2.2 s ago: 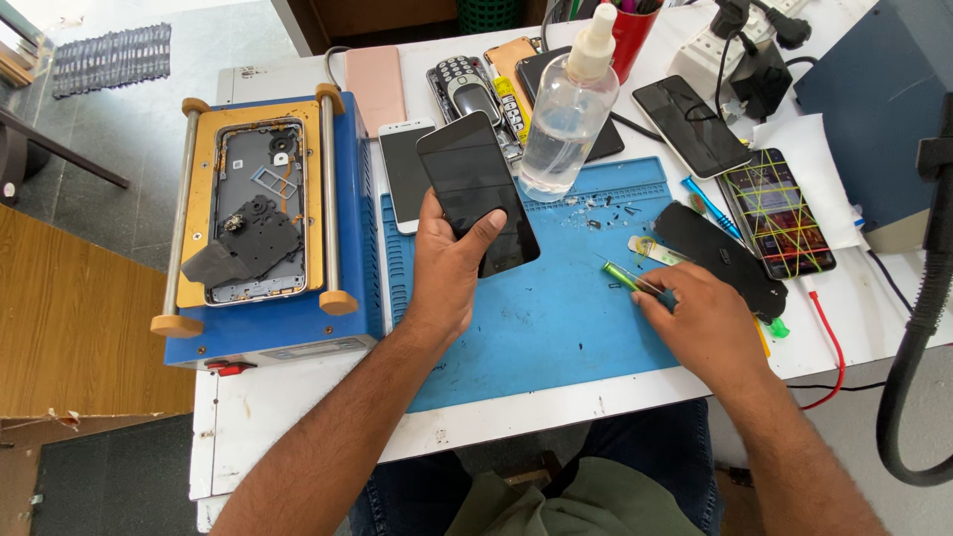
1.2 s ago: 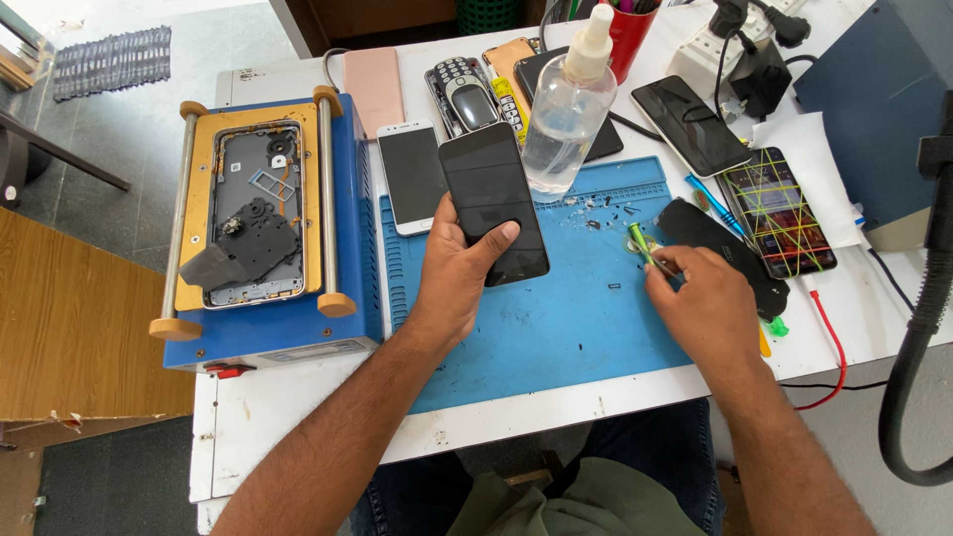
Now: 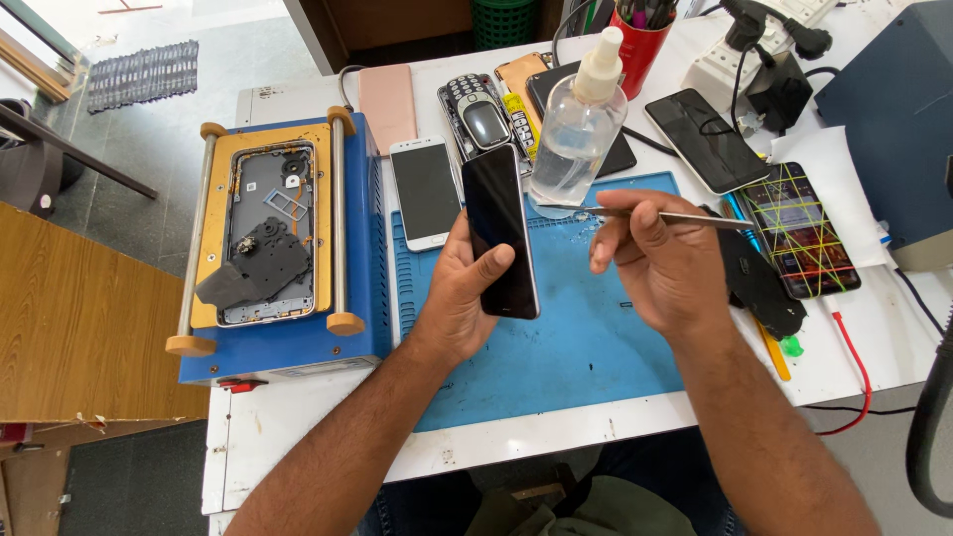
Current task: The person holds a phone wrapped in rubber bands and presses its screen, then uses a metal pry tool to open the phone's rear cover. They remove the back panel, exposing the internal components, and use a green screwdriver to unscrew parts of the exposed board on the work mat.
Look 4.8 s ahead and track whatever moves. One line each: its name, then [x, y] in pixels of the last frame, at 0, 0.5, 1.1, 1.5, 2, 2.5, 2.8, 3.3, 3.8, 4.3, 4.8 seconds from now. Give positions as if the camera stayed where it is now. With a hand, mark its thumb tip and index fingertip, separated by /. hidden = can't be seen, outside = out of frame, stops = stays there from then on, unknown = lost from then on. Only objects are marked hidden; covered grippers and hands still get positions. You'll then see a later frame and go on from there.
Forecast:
black-screen smartphone with silver edge: [500, 231] [483, 218] [481, 222] [472, 224] [472, 225] [473, 228] [472, 228] [476, 235] [500, 249] [496, 248] [505, 253]
thin metal scalpel pry tool: [666, 217] [642, 220] [637, 239] [657, 257] [656, 263] [645, 284] [608, 312] [669, 216] [640, 246] [639, 237] [639, 237]
left hand: [507, 248]/[504, 201] [506, 244]/[486, 207] [492, 246]/[481, 212] [490, 247]/[478, 222] [491, 246]/[475, 220] [495, 250]/[473, 217] [501, 251]/[475, 219] [483, 230]/[480, 211] [505, 240]/[512, 228] [503, 239]/[506, 223] [511, 242]/[514, 230]
right hand: [651, 219]/[610, 209] [613, 221]/[611, 209] [591, 252]/[588, 233] [578, 267]/[580, 257] [567, 272]/[577, 263] [555, 272]/[563, 269] [550, 271]/[556, 264] [634, 200]/[628, 267] [632, 236]/[649, 254] [549, 286]/[546, 293] [555, 291]/[561, 300]

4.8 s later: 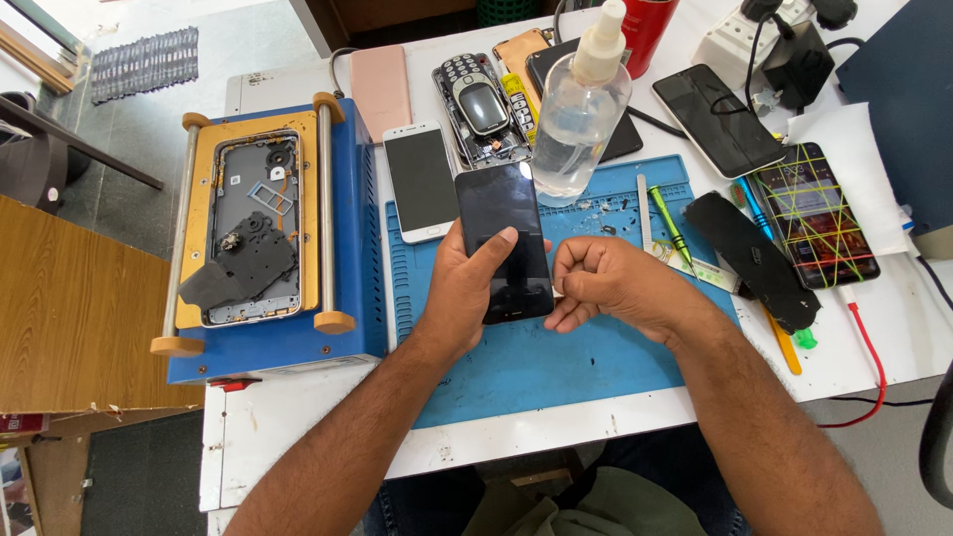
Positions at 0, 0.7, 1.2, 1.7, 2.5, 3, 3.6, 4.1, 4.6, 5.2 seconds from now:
black-screen smartphone with silver edge: [503, 243] [498, 241] [490, 235] [500, 236] [492, 224] [489, 232] [487, 226] [485, 238] [492, 244] [490, 252]
small silver SIM tray: [557, 292] [551, 290] [561, 266] hidden hidden hidden hidden [577, 282] stops
left hand: [510, 230]/[513, 218] [504, 231]/[506, 217] [496, 225]/[498, 210] [512, 228]/[481, 187] [510, 228]/[456, 166] [511, 235]/[450, 170] [511, 231]/[449, 167] [498, 241]/[454, 175] [505, 246]/[469, 178] [502, 252]/[470, 187]
right hand: [557, 281]/[563, 290] [553, 287]/[550, 283] [564, 264]/[560, 260] [551, 267]/[536, 260] [543, 293]/[525, 246] [543, 294]/[519, 253] [535, 284]/[514, 250] [519, 297]/[515, 256] outside/[574, 535] [688, 350]/[712, 322]

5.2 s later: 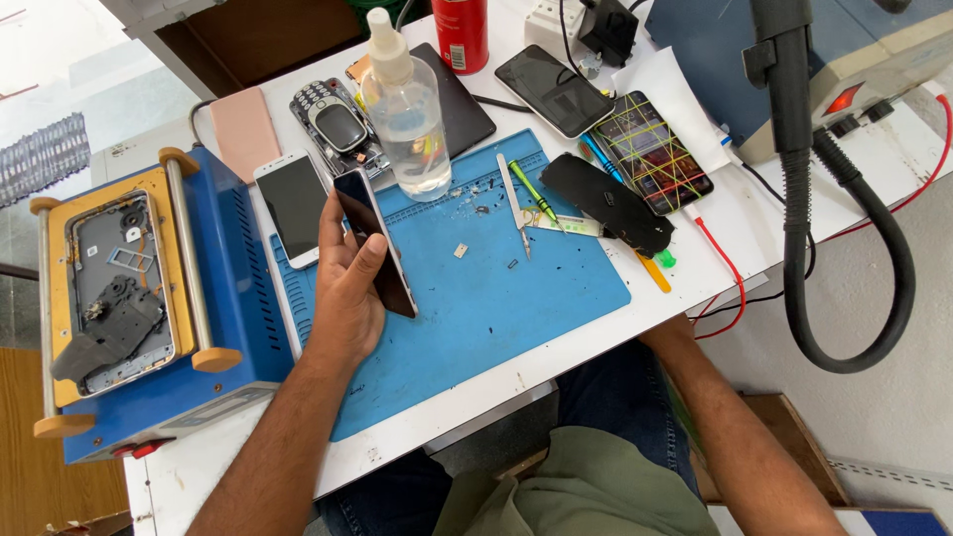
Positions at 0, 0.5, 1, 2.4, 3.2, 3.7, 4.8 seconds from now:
left hand: [377, 238]/[345, 189] [379, 245]/[341, 202] [381, 248]/[343, 205] [389, 248]/[355, 198] stops
right hand: [604, 291]/[621, 261] [653, 272]/[675, 251] [656, 259]/[676, 240] [696, 240]/[712, 232] [685, 248]/[697, 241] [685, 233]/[696, 228] [677, 229]/[684, 228]

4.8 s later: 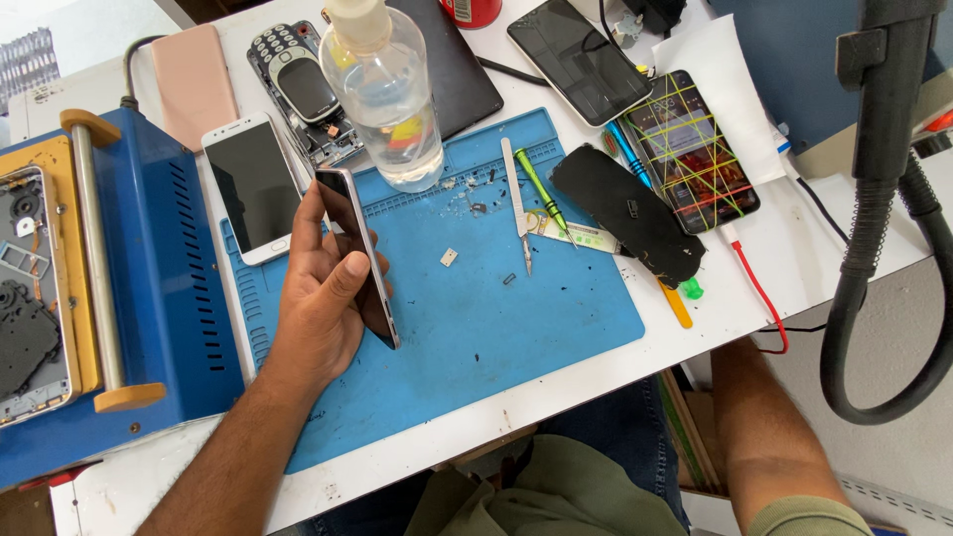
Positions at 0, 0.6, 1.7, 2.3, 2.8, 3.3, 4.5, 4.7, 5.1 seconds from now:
black-screen smartphone with silver edge: [357, 258] [362, 252] [366, 246] [368, 244] [371, 245] [374, 245] [332, 214] [321, 218] [310, 226]
black smartphone with call screen: hidden hidden [677, 376] [734, 306] [717, 235] [713, 227] stops
left hand: [359, 256]/[325, 179] [363, 249]/[334, 175] [368, 245]/[335, 174] [371, 241]/[337, 171] [374, 240]/[338, 175] [374, 240]/[341, 176] [320, 201]/[295, 146] [315, 212]/[280, 161] [298, 220]/[265, 162]
right hand: [696, 229]/[703, 227] [706, 232]/[710, 231] [739, 395]/[704, 386] [817, 358]/[772, 339] [788, 297]/[748, 296] [822, 315]/[828, 291] [382, 251]/[352, 205] [374, 269]/[335, 215] [372, 287]/[329, 221]

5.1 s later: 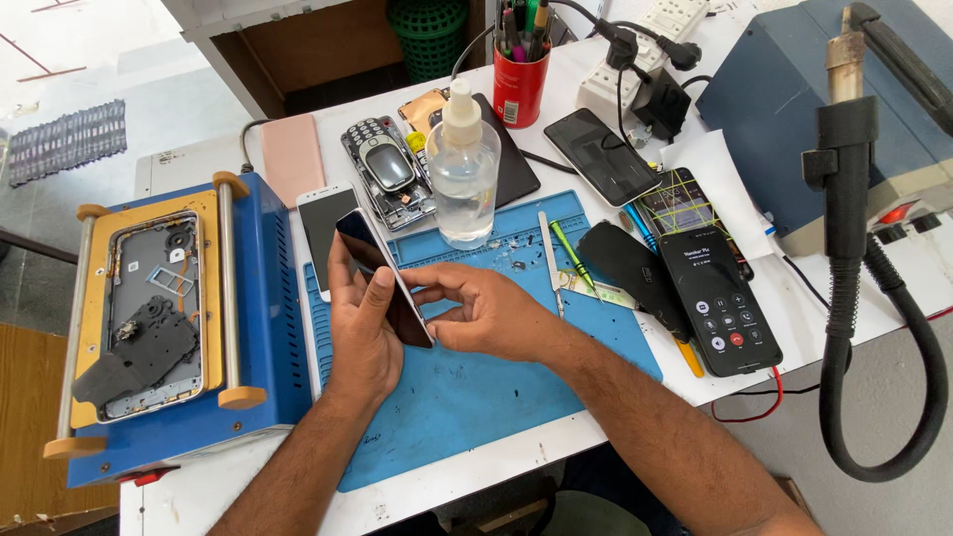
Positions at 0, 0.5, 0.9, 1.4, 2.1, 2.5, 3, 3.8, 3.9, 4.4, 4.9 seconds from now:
black-screen smartphone with silver edge: [384, 277] [389, 279] [401, 279] [403, 279] [408, 283] [408, 283] [432, 294] [443, 295] stops
thin metal scalpel pry tool: [551, 264] [551, 264] [551, 264] [551, 264] [551, 264] [551, 264] [551, 264] [561, 254] [565, 264] [560, 262] [593, 263]
left hand: [381, 271]/[349, 225] [388, 272]/[354, 227] [399, 272]/[366, 228] [402, 273]/[368, 230] [407, 276]/[377, 229] [407, 276]/[381, 229] [435, 285]/[406, 238] [458, 301]/[420, 241] stops
right hand: [431, 330]/[399, 274] [479, 316]/[458, 291] [670, 281]/[722, 228] [677, 294]/[738, 233] [676, 294]/[736, 238] [697, 268]/[765, 212] [638, 308]/[630, 272] [566, 261]/[558, 274] [576, 272]/[565, 280] [546, 288]/[550, 276] [589, 287]/[584, 275]

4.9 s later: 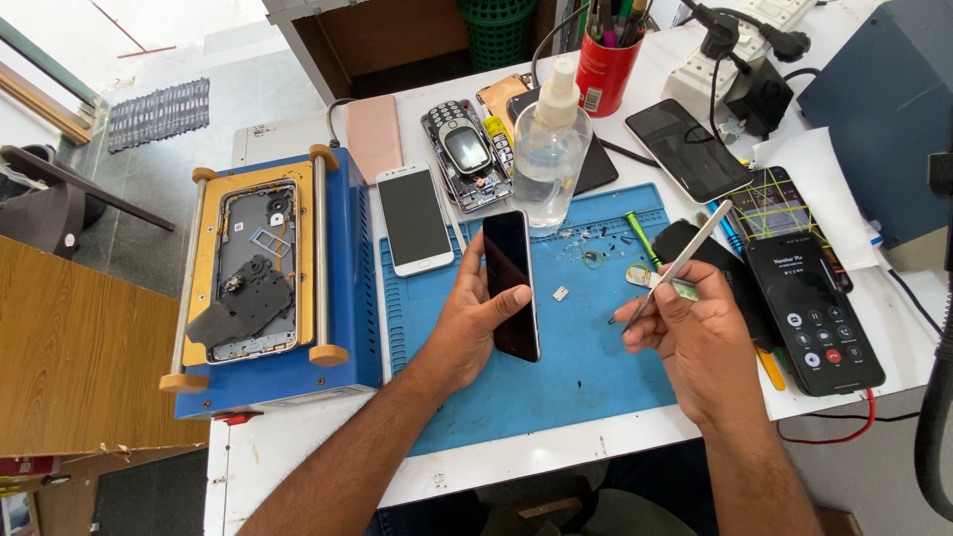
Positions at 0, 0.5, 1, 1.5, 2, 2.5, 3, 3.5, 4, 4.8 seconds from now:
black-screen smartphone with silver edge: [511, 286] [510, 283] [509, 284] [501, 281] [497, 281] [499, 285] [498, 278] [512, 286] [524, 302] [521, 305]
thin metal scalpel pry tool: [676, 266] [672, 343] [639, 391] [617, 403] [606, 415] [618, 399] [641, 382] [615, 304] [601, 302] [601, 302]
left hand: [528, 291]/[489, 234] [526, 289]/[502, 239] [523, 291]/[508, 252] [519, 287]/[501, 252] [503, 280]/[501, 260] [516, 292]/[503, 266] [508, 282]/[496, 251] [521, 279]/[488, 230] [541, 303]/[505, 230] [534, 296]/[491, 232]
right hand: [667, 291]/[660, 278] [617, 336]/[596, 320] [572, 345]/[574, 335] [558, 343]/[565, 335] [556, 343]/[558, 342] [561, 334]/[565, 337] [563, 332]/[566, 332] [608, 364]/[608, 347] [567, 377]/[559, 328] [556, 366]/[543, 341]

